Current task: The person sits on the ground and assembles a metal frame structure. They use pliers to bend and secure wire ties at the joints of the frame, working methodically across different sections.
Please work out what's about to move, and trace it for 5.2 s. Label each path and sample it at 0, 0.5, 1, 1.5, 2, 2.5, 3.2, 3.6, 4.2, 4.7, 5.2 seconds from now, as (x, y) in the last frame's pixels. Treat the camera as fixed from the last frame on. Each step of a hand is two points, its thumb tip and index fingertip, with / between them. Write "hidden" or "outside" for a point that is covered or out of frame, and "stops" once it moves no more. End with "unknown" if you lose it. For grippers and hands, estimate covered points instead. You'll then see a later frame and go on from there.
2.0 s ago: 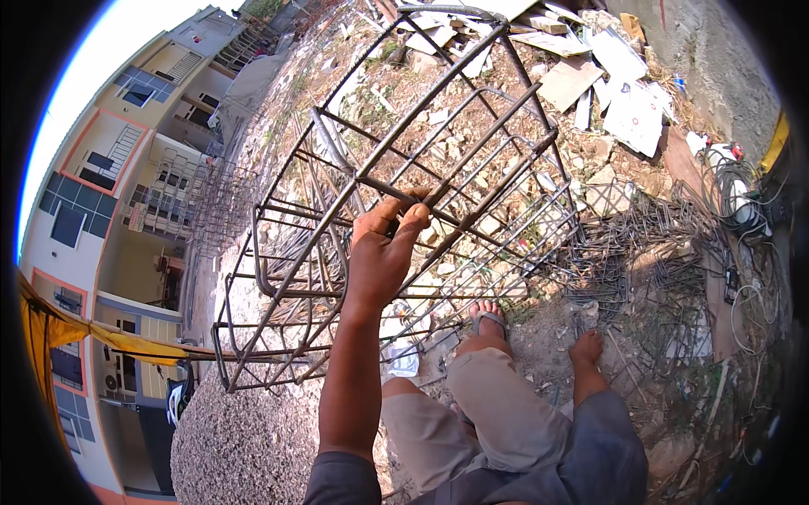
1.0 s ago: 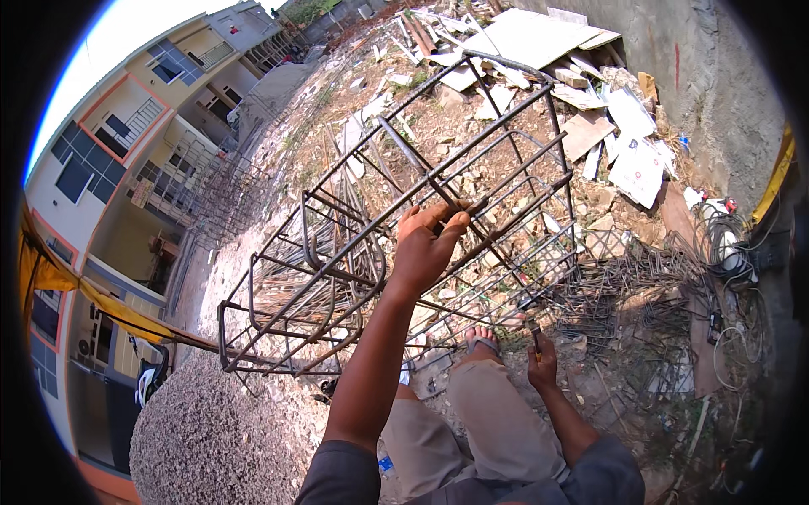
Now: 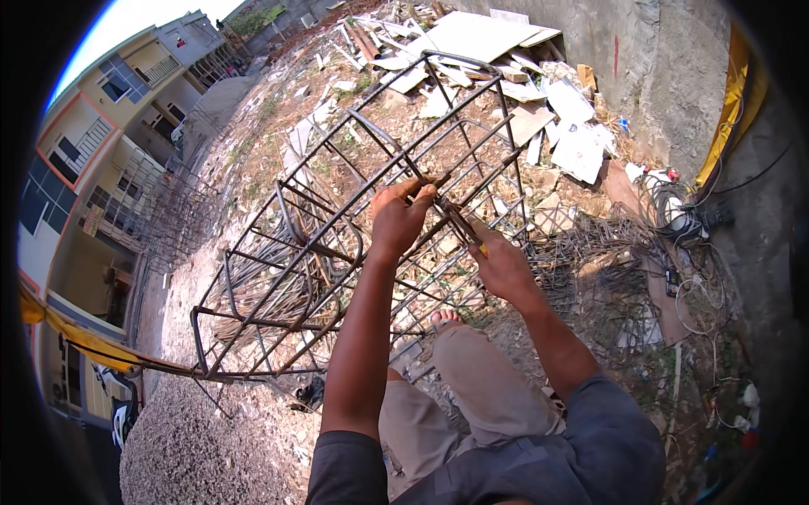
orange-handled pliers: (468, 234) (482, 251) (485, 228) (478, 248) (507, 184) (488, 244) (492, 225) (472, 249) (478, 299) (476, 331) (493, 302)
thin metal tie wire: (432, 186) (441, 190) (439, 189) (433, 194) (451, 190) (448, 194) (448, 189) (441, 193) hidden hidden (481, 300)
left hand: (431, 189)/(425, 182) (436, 191)/(427, 186) (436, 190)/(428, 187) (435, 191)/(427, 190) (442, 187)/(429, 183) (443, 189)/(435, 185) (438, 188)/(431, 182) (436, 191)/(432, 183) (406, 202)/(395, 178) (449, 296)/(457, 276) (489, 289)/(493, 279)
right hand: (472, 247)/(474, 220) (479, 235)/(480, 266) (492, 250)/(508, 227) (486, 273)/(479, 274) (527, 186)/(527, 166) (500, 256)/(494, 272) (506, 244)/(512, 217) (487, 260)/(465, 285) (484, 328)/(461, 316) (478, 338)/(444, 345) (488, 315)/(476, 295)

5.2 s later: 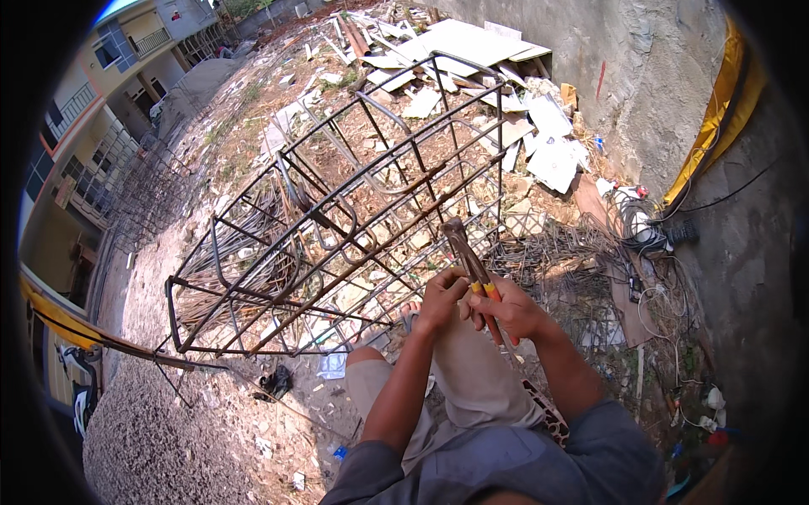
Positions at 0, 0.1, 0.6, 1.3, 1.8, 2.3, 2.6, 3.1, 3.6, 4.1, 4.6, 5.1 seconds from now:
orange-handled pliers: (479, 279) (490, 208) (533, 81) (483, 209) (479, 231) stops
thin metal tie wire: (463, 283) (471, 259) (453, 237) hidden hidden hidden hidden hidden hidden hidden hidden hidden
thin metal tie wire: hidden hidden hidden hidden hidden hidden hidden (563, 292) (528, 134) (502, 122) (490, 124) (493, 133)
left hand: (469, 275)/(471, 267) (463, 275)/(466, 269) (450, 250)/(448, 238) (438, 216)/(422, 196) (437, 214)/(412, 202) (431, 216)/(406, 204) (431, 218)/(408, 206) (440, 224)/(417, 201) (486, 136)/(471, 123) (468, 113)/(446, 108) (476, 134)/(471, 128) (488, 138)/(481, 135)
right hand: (473, 292)/(460, 275) (479, 227)/(479, 206) (522, 66)/(507, 58) (474, 210)/(472, 202) (502, 318)/(502, 316) (529, 340)/(534, 339) (527, 328)/(531, 325) (560, 301)/(568, 296) (551, 164)/(547, 153) (534, 130)/(528, 127) (512, 130)/(502, 119) (501, 135)/(496, 128)

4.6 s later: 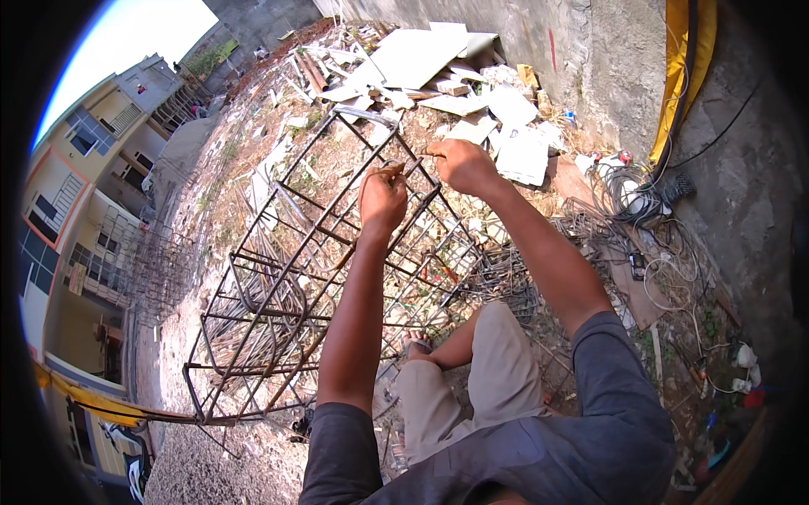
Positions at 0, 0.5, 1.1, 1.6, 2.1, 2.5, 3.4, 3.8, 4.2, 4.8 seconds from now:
thin metal tie wire: (415, 160) (420, 169) (417, 168) (425, 166) (427, 166) (430, 167) (422, 171) (423, 166) (422, 165) (411, 167)
left hand: (402, 176)/(399, 169) (414, 178)/(409, 175) (411, 170)/(403, 164) (424, 168)/(415, 165) (422, 164)/(413, 161) (425, 163)/(419, 162) (418, 171)/(419, 163) (422, 167)/(417, 163) (421, 171)/(412, 169) (406, 163)/(411, 163)
right hand: (439, 159)/(427, 149) (427, 169)/(424, 161) (422, 179)/(424, 164) (435, 169)/(436, 161) (432, 173)/(432, 162) (427, 176)/(424, 169) (425, 176)/(416, 185) (430, 166)/(423, 172) (429, 178)/(425, 159) (425, 168)/(428, 166)

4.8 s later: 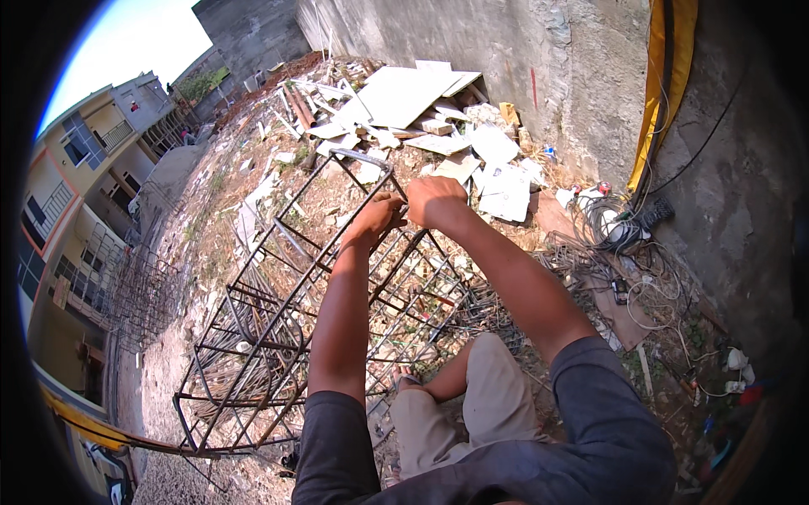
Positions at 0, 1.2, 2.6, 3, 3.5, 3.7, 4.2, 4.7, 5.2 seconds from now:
left hand: (401, 202)/(406, 202) (412, 217)/(405, 214) (408, 205)/(409, 213) (408, 208)/(409, 215) (408, 207)/(407, 215) (407, 208)/(405, 215) (409, 210)/(409, 217) (408, 213)/(408, 210) (396, 224)/(393, 218)
right hand: (421, 207)/(423, 205) (418, 223)/(419, 211) (419, 218)/(421, 213) (420, 210)/(415, 217) (419, 212)/(414, 213) (425, 214)/(425, 216) (413, 226)/(417, 222) (419, 214)/(417, 221) (424, 309)/(435, 290)

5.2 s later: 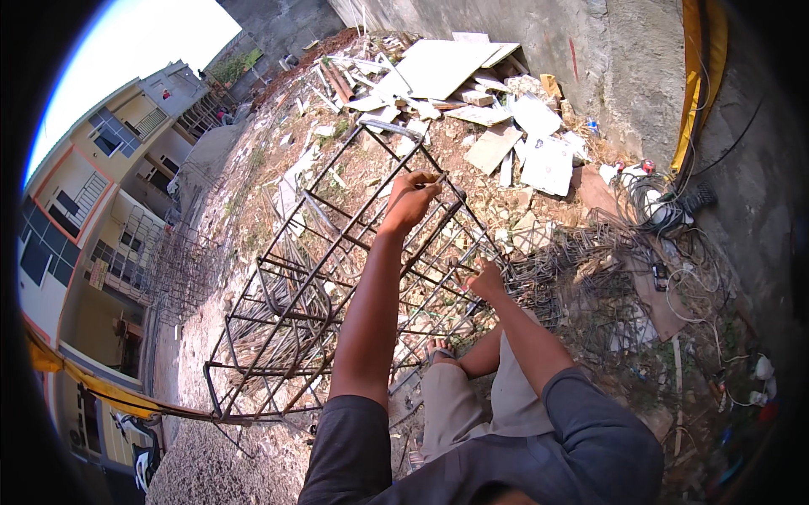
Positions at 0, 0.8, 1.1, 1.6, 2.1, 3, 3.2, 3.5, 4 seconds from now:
orange-handled pliers: (473, 275) (501, 227) (483, 224) (477, 221) (473, 201) (480, 215) (482, 214) (480, 205) (487, 220)
thin metal tie wire: (440, 181) (453, 173) stops
left hand: (439, 188)/(437, 182) (450, 183)/(444, 172) (449, 184)/(446, 173) (456, 185)/(452, 178) (465, 195)/(454, 182) (469, 191)/(462, 191) (469, 191)/(461, 189) (468, 190)/(461, 184) (461, 190)/(461, 188)
right hand: (467, 277)/(479, 258) (502, 223)/(507, 207) (482, 195)/(485, 194) (474, 199)/(476, 187) (474, 199)/(476, 188) (478, 222)/(482, 200) (482, 222)/(489, 204) (482, 218)/(487, 190) (471, 219)/(477, 223)

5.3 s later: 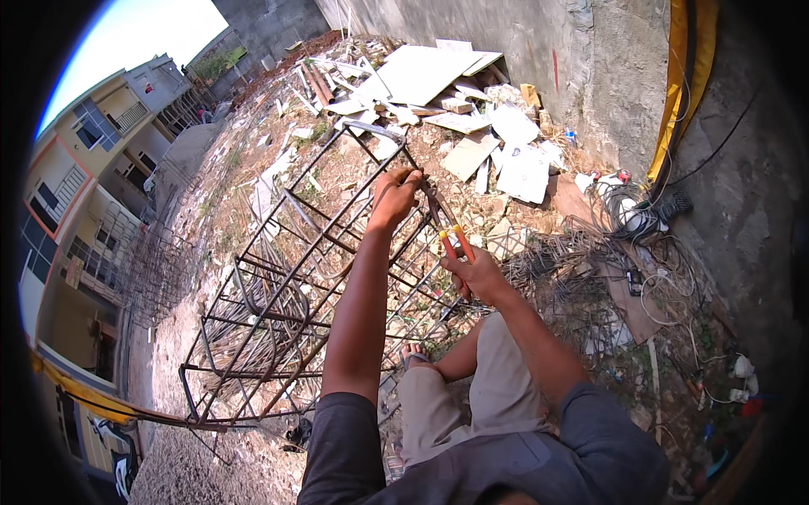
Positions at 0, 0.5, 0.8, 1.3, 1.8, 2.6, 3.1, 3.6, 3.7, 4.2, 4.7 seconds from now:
orange-handled pliers: (447, 234) (450, 230) (453, 222) (454, 223) (453, 224) (456, 246) (452, 328) (471, 382) (481, 412) (438, 471) (438, 471)
thin metal tie wire: (422, 178) (428, 179) (425, 178) (428, 181) (426, 180) (433, 262) (436, 312) (400, 351) (391, 346) (402, 335) (361, 281)
left hand: (419, 174)/(418, 176) (420, 178)/(421, 173) (418, 179)/(418, 173) (423, 179)/(421, 172) (423, 180)/(421, 174) (415, 186)/(408, 170) (443, 311)/(445, 315) (398, 346)/(402, 345) (390, 343)/(391, 339) (383, 329)/(388, 325) (344, 294)/(337, 281)
right hand: (442, 260)/(449, 258) (446, 262)/(471, 235) (451, 251)/(471, 221) (466, 235)/(467, 248) (457, 254)/(472, 239) (455, 268)/(452, 259) (449, 334)/(452, 334) (486, 390)/(486, 370) (495, 419)/(494, 398) (416, 348)/(414, 331) (375, 278)/(377, 281)

